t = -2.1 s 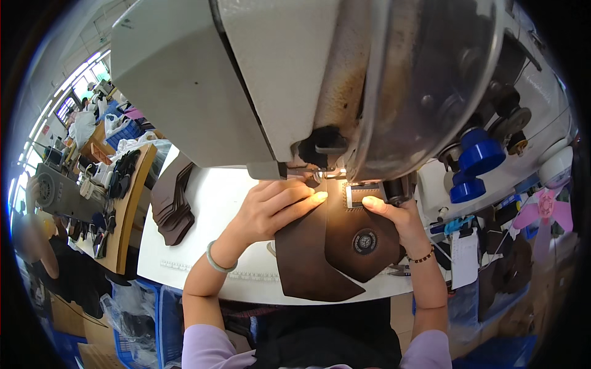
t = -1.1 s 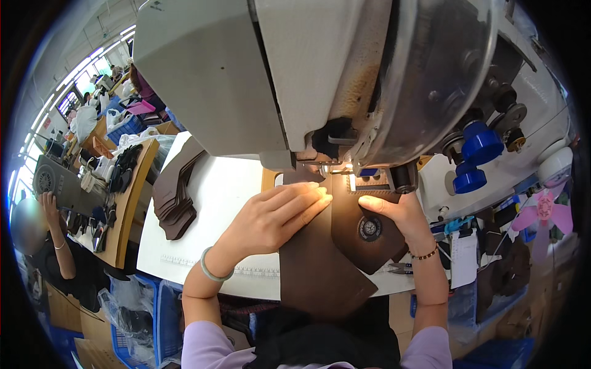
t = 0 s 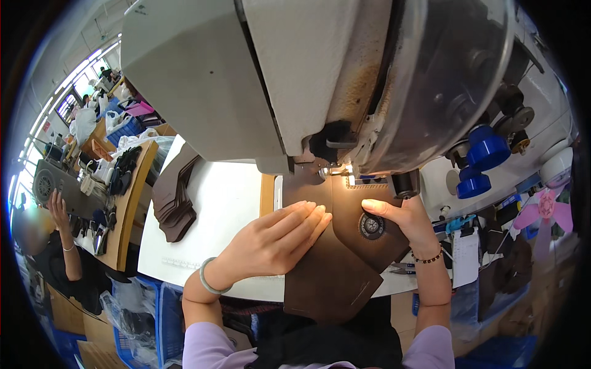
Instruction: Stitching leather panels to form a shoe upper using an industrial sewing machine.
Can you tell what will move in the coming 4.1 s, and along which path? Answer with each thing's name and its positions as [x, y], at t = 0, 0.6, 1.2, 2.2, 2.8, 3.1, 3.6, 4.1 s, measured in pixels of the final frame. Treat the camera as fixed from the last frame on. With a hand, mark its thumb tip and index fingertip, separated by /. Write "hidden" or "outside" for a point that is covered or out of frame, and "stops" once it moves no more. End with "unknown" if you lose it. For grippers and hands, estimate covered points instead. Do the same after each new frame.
brown leather shoe upper with round badge: [338, 235] [333, 236] [341, 233] [341, 217] [338, 217] [342, 216] [337, 212] [328, 207]
left hand: [302, 233]/[324, 213] [303, 219]/[312, 197] [304, 237]/[323, 219] [304, 219]/[320, 195] [307, 224]/[326, 199] [302, 228]/[325, 204] [300, 226]/[325, 199] [283, 242]/[315, 202]
right hand: [367, 206]/[372, 174] [368, 197]/[370, 167] [372, 196]/[372, 171] [374, 175]/[379, 153] [375, 162]/[374, 150] [385, 162]/[377, 152] [380, 170]/[384, 152] [378, 175]/[385, 148]

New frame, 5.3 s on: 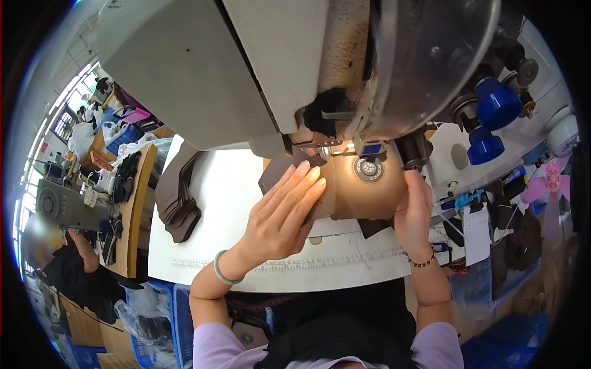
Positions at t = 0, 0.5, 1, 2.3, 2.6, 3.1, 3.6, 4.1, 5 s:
brown leather shoe upper with round badge: [340, 184] [335, 180] [329, 176] [334, 173] [335, 171] [343, 172] [348, 171] [273, 169] [269, 166]
left hand: [308, 206]/[320, 180] [324, 212]/[331, 205] [326, 211]/[330, 204] [325, 207]/[331, 198] [324, 202]/[331, 192] [322, 191]/[329, 178] [321, 185]/[330, 180] [325, 179]/[329, 170] [325, 178]/[321, 168]
right hand: [394, 184]/[394, 171] [364, 201]/[357, 195] [371, 194]/[362, 188] [380, 180]/[375, 168] [382, 171]/[375, 163] [392, 152]/[383, 151] [379, 164]/[400, 149] [377, 148]/[379, 138] [383, 140]/[383, 143]

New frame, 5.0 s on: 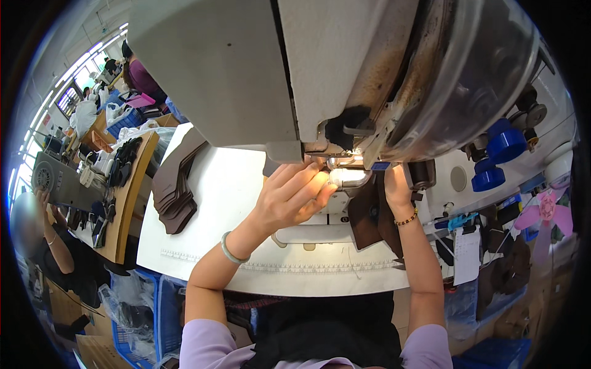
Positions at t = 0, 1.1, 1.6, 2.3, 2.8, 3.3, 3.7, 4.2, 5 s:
brown leather shoe upper with round badge: [272, 168] [285, 172] [269, 226] [269, 241] [252, 246] [172, 242] [189, 211] [207, 201] [212, 227]
left hand: [326, 186]/[323, 176] [258, 146]/[263, 136] [292, 264]/[282, 242] [208, 241]/[227, 220] [210, 255]/[211, 238] [171, 274]/[168, 256] [167, 254]/[169, 235] [186, 231]/[190, 212] [175, 248]/[178, 229]
right hand: [386, 154]/[386, 158] [388, 147]/[388, 142] [332, 234]/[328, 210] [335, 239]/[328, 221] [354, 242]/[347, 226] [281, 280]/[273, 274] [236, 212]/[216, 206] [251, 200]/[230, 192] [248, 237]/[230, 224]

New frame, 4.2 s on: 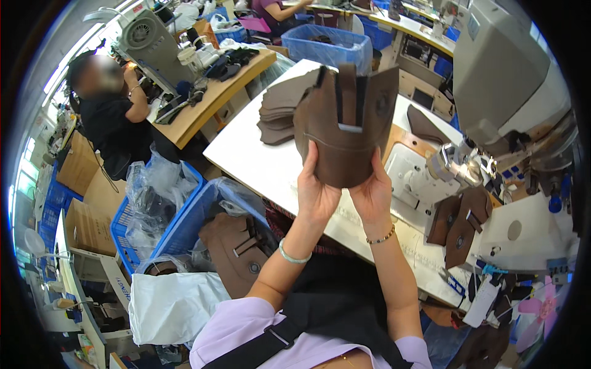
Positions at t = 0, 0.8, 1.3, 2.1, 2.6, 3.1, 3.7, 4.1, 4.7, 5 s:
brown leather shoe upper with round badge: [344, 131] [330, 154] [313, 148] [340, 162] [349, 182] [353, 183] [349, 188] stops
left hand: [305, 145]/[322, 131] [277, 155]/[293, 140] [280, 161]/[287, 151] [324, 176]/[328, 161] [343, 184]/[346, 171] [350, 165]/[350, 153] [290, 47]/[297, 45] [293, 53]/[297, 50] stops
right hand: [380, 153]/[366, 136] [359, 181]/[345, 163] [380, 237]/[371, 220] [397, 190]/[403, 189] [384, 208]/[380, 193] [379, 198]/[377, 186] [373, 196]/[380, 178] unknown

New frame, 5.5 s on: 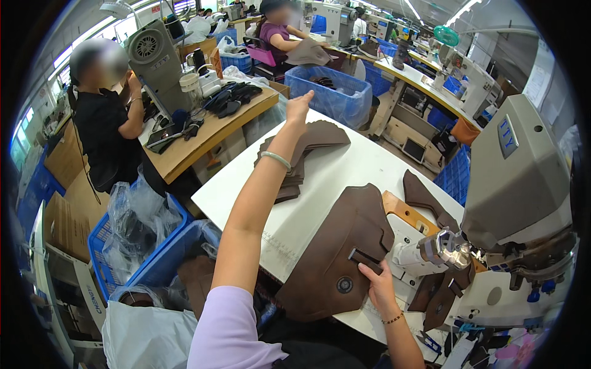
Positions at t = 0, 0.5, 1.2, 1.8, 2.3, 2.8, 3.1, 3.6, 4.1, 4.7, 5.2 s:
brown leather shoe upper with round badge: [339, 254] [326, 236] [341, 226] [328, 231] [332, 240] [331, 303] stops
brown leather shoe upper with grey lining: [307, 53] [307, 53] [314, 62] [322, 42] [392, 82] [336, 214] [342, 224] [351, 235] [353, 233] [362, 243] [370, 250]
left hand: [315, 91]/[307, 100] [284, 73]/[279, 84] [332, 56]/[301, 65] [297, 46]/[298, 45] [267, 85]/[281, 72] [282, 244]/[296, 224] [260, 229]/[291, 230] [301, 233]/[309, 220] [305, 240]/[313, 227] [321, 251]/[325, 237] [336, 247]/[340, 226]
right hand: [361, 265]/[368, 250] [344, 252]/[351, 242] [343, 258]/[354, 253] [341, 255]/[353, 249] [352, 246]/[380, 229] [352, 240]/[353, 223] [362, 244]/[363, 227] [367, 255]/[367, 238] [372, 253]/[373, 243] [386, 256]/[386, 244] [409, 254]/[403, 241]

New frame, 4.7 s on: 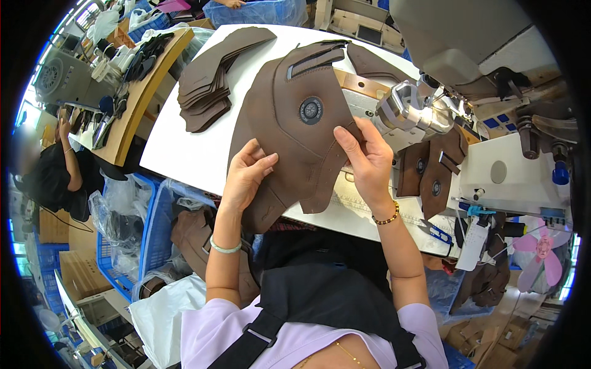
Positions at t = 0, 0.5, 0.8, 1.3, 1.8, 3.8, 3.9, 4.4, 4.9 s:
brown leather shoe upper with grey lining: [303, 127] [316, 133] [323, 127] [309, 107] [262, 133] [320, 95] [325, 91] [347, 100] [341, 106]
left hand: [270, 154]/[272, 138] [280, 142]/[281, 119] [291, 136]/[286, 112] [329, 183]/[317, 173] [251, 180]/[267, 160] [342, 118]/[332, 126] [344, 121]/[336, 128] [372, 148]/[367, 139] [361, 159]/[355, 110]
right hand: [338, 134]/[335, 120] [366, 125]/[355, 112] [347, 168]/[368, 128] [333, 190]/[326, 169] [275, 205]/[278, 173] [358, 116]/[355, 125] [361, 115]/[358, 126] [387, 123]/[374, 118] [372, 154]/[372, 137]

